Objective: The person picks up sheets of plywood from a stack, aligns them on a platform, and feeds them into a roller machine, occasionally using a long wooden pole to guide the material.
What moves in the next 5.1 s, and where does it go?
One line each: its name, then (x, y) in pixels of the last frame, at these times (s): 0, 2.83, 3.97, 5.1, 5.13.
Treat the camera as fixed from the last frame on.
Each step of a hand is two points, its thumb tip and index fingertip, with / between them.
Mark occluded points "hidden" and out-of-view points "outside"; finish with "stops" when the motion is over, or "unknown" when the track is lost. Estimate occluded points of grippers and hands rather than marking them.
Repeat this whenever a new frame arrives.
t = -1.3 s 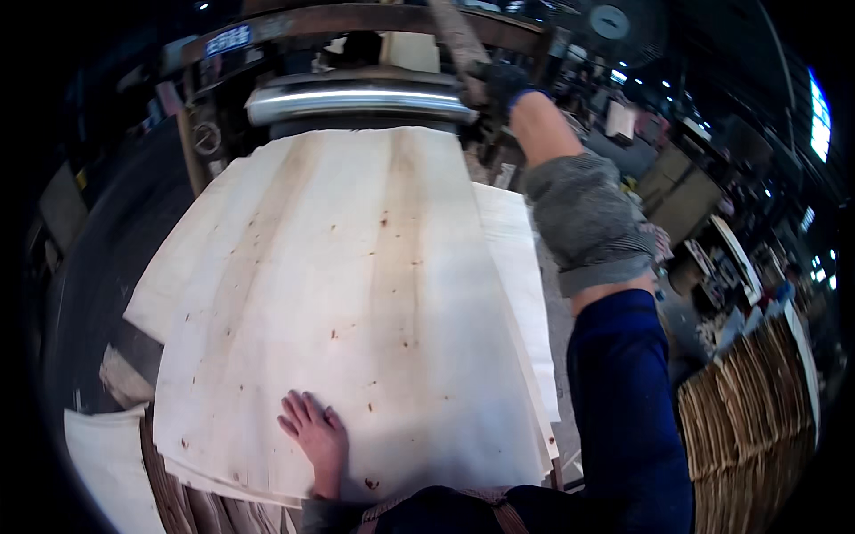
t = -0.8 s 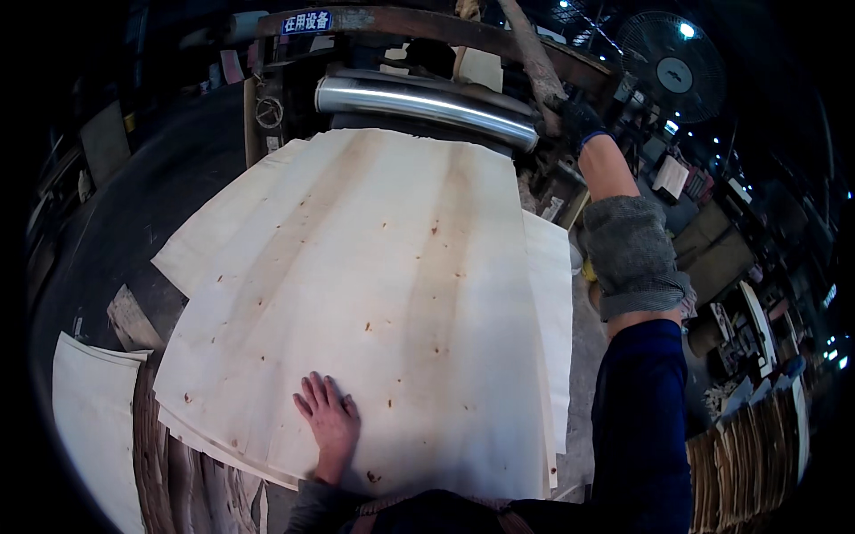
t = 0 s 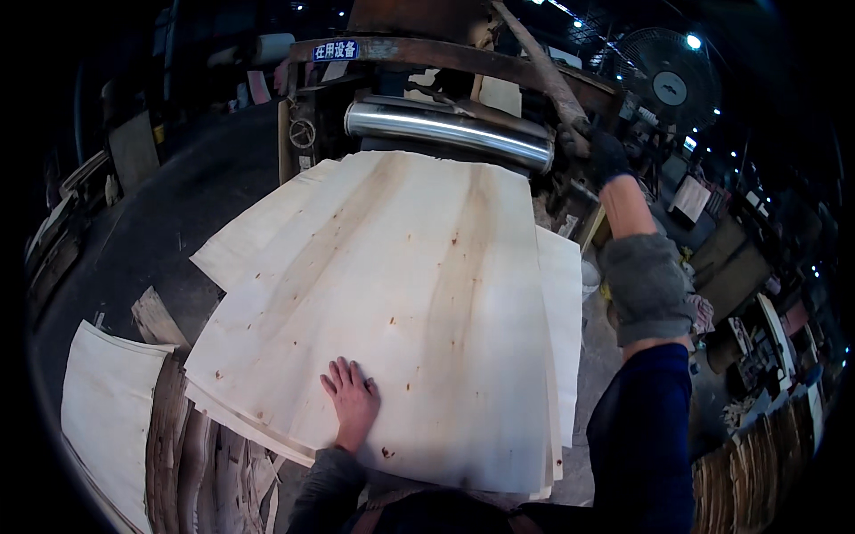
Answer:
right hand: (576, 119)/(566, 120) (146, 509)/(149, 514) unknown

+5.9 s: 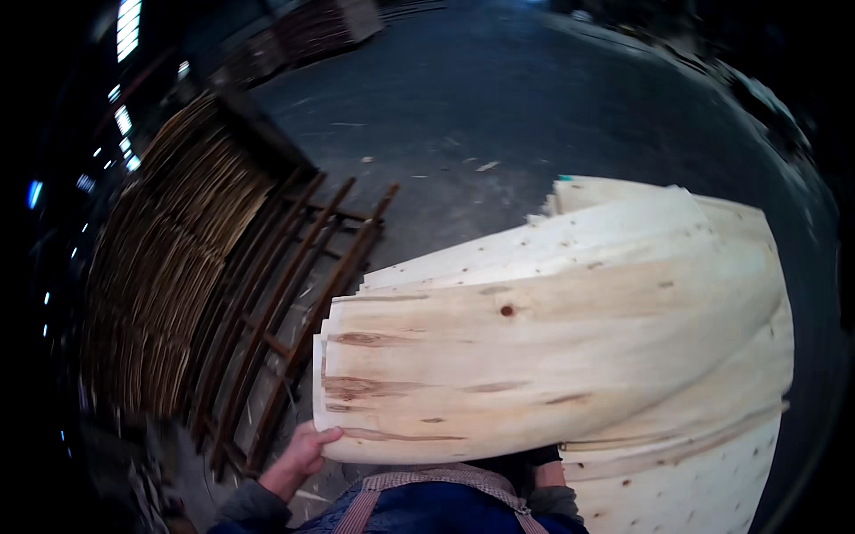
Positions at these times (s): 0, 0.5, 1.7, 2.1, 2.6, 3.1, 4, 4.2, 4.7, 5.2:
bundle of veneer sheets: (534, 334) (446, 325) (521, 521) outside outside outside outside outside hidden hidden
pale veneer sheet with many knots: hidden hidden hidden hidden hidden hidden hidden hidden (580, 521) outside
left hand: (347, 430)/(353, 417) (339, 447)/(333, 435) (416, 321)/(425, 323) (502, 359)/(508, 363) (504, 494)/(511, 500) (547, 495)/(537, 508) (555, 517)/(553, 526) (594, 518)/(599, 524) (604, 527)/outside outside
right hand: (521, 432)/(513, 422) (519, 346)/(515, 339) outside outside outside outside (381, 452)/(375, 457) (378, 446)/(377, 453) (482, 483)/(495, 474) (459, 515)/(459, 511)

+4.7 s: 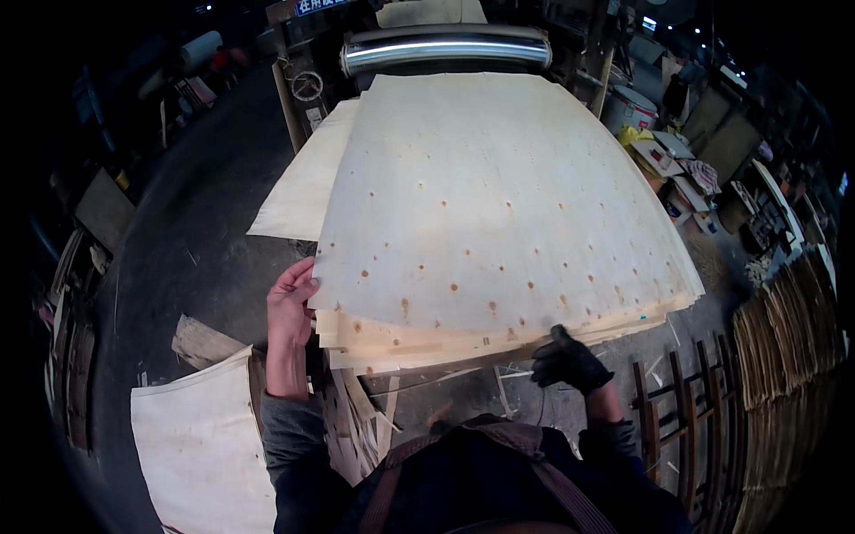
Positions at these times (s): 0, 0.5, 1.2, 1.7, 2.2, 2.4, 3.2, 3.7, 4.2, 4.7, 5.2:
pale veneer sheet with many knots: (488, 200) (506, 139) (493, 92) (475, 57) (475, 57) hidden hidden hidden hidden hidden hidden
pale veneer sheet with scattered knots: hidden (470, 309) (494, 226) (498, 166) (495, 145) (491, 119) (466, 59) (466, 59) hidden hidden hidden
veneer sheet with thin dark streaks: hidden hidden hidden hidden (459, 336) (459, 336) (491, 189) (494, 196) (519, 146) (517, 111) (496, 70)
pale veneer sheet with teal marks: hidden hidden hidden hidden hidden hidden hidden hidden (464, 332) (464, 332) (503, 214)
left hand: (316, 283)/(316, 261) (282, 234)/(282, 221) (346, 294)/(328, 280) (338, 258)/(337, 230) (316, 242)/(312, 221) (324, 238)/(316, 226) (439, 287)/(423, 263) (419, 242)/(406, 214) (351, 242)/(352, 220) (343, 185)/(339, 178) (343, 272)/(341, 268)
right hand: (565, 327)/(545, 351) (576, 256)/(578, 262) (492, 159)/(489, 160) (534, 295)/(518, 300) (563, 285)/(554, 293) (538, 218)/(535, 222) (531, 292)/(515, 290) (617, 319)/(601, 335) (555, 283)/(544, 295) (522, 198)/(522, 203) (474, 202)/(468, 202)

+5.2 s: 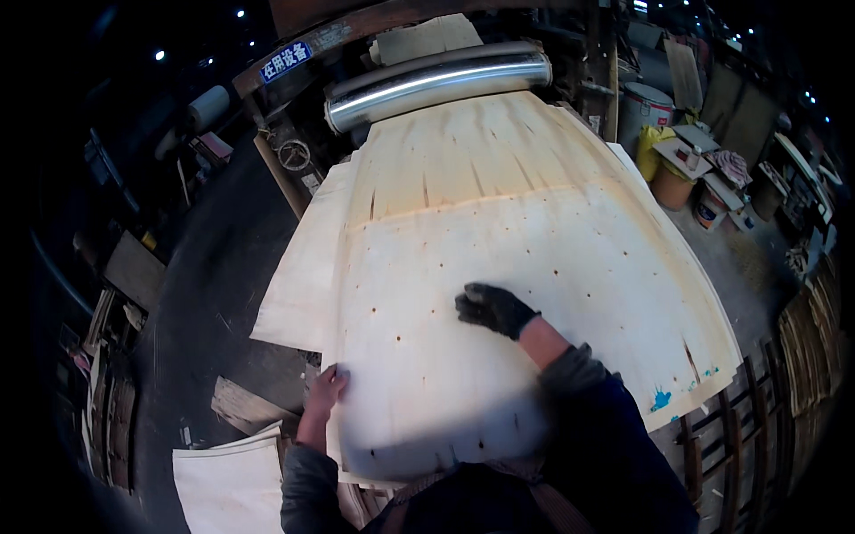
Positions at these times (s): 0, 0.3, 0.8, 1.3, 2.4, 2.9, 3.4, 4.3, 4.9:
pale veneer sheet with teal marks: (501, 320) (478, 314) (445, 316) (455, 182) (426, 120) hidden hidden hidden hidden
veneer sheet with broad brown bands: hidden hidden (458, 454) (458, 454) (473, 310) (467, 181) (445, 143) hidden hidden
veneer sheet with reddish patches: hidden hidden hidden hidden hidden (496, 356) (492, 307) (450, 287) (469, 171)
left hand: (345, 376)/(345, 369) (327, 364)/(328, 349) (310, 345)/(307, 325) (371, 396)/(349, 378) (305, 373)/(303, 346) (386, 395)/(366, 374) (367, 389)/(359, 367) (322, 371)/(317, 354) (393, 403)/(370, 383)
right hand: (474, 293)/(468, 291) (516, 418)/(501, 414) (563, 396)/(558, 404) (500, 240)/(498, 241) (555, 447)/(553, 445) (500, 254)/(497, 253) (511, 395)/(499, 387) (566, 366)/(562, 375) (502, 226)/(503, 228)

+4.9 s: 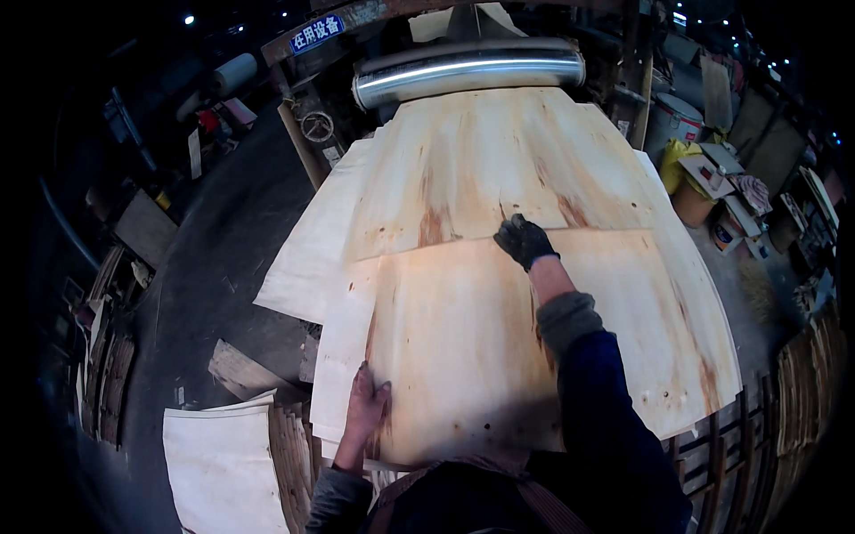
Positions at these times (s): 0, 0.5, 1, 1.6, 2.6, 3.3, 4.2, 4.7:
veneer sheet with reddish patches: (488, 160) (467, 170) (467, 170) (467, 170) hidden hidden hidden hidden
veneer sheet with reddish patches: (514, 340) (515, 344) (507, 293) (497, 287) (483, 144) (483, 144) hidden hidden
veneer sheet with red knots and streaks: hidden hidden (457, 446) hidden (530, 321) (468, 305) (451, 214) (445, 182)
left hand: (387, 386)/(366, 364) (368, 384)/(367, 358) (352, 340)/(353, 318) (332, 374)/(333, 350) (383, 390)/(374, 367) (336, 379)/(337, 352) (381, 381)/(353, 364) (346, 386)/(317, 375)
right hand: (515, 220)/(515, 222) (530, 287)/(526, 283) (540, 317)/(532, 309) (559, 447)/(557, 449) (500, 282)/(494, 278) (567, 468)/(572, 460) (552, 271)/(549, 259) (500, 261)/(499, 256)

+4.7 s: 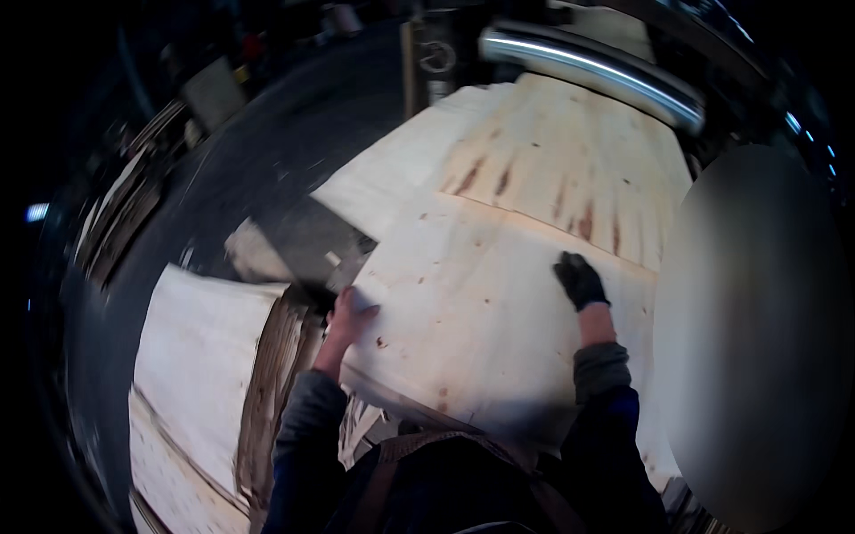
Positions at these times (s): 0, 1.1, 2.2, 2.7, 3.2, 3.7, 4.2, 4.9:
veneer sheet with red knots and streaks: (561, 167) (606, 132) hidden hidden hidden hidden hidden hidden
pale veneer sheet with two tan stripes: (481, 320) (551, 274) (591, 199) (602, 129) (602, 129) hidden hidden hidden
split veneer sheet with two tan stripes: hidden hidden (518, 358) (550, 292) (537, 287) (589, 215) (634, 144) (634, 144)
plain tan veneer sheet: hidden hidden hidden hidden (421, 396) (421, 396) (548, 304) (551, 275)
left hand: (376, 311)/(351, 288) (334, 309)/(343, 274) (378, 299)/(366, 273) (354, 302)/(361, 286) (339, 244)/(353, 218) (372, 281)/(364, 260) (368, 307)/(371, 282) (347, 247)/(358, 211)
right hand: (571, 261)/(573, 256) (566, 248)/(564, 249) (606, 280)/(600, 283) (561, 304)/(554, 296) (536, 445)/(521, 445) (616, 301)/(610, 306) (568, 290)/(562, 283) (537, 456)/(530, 456)

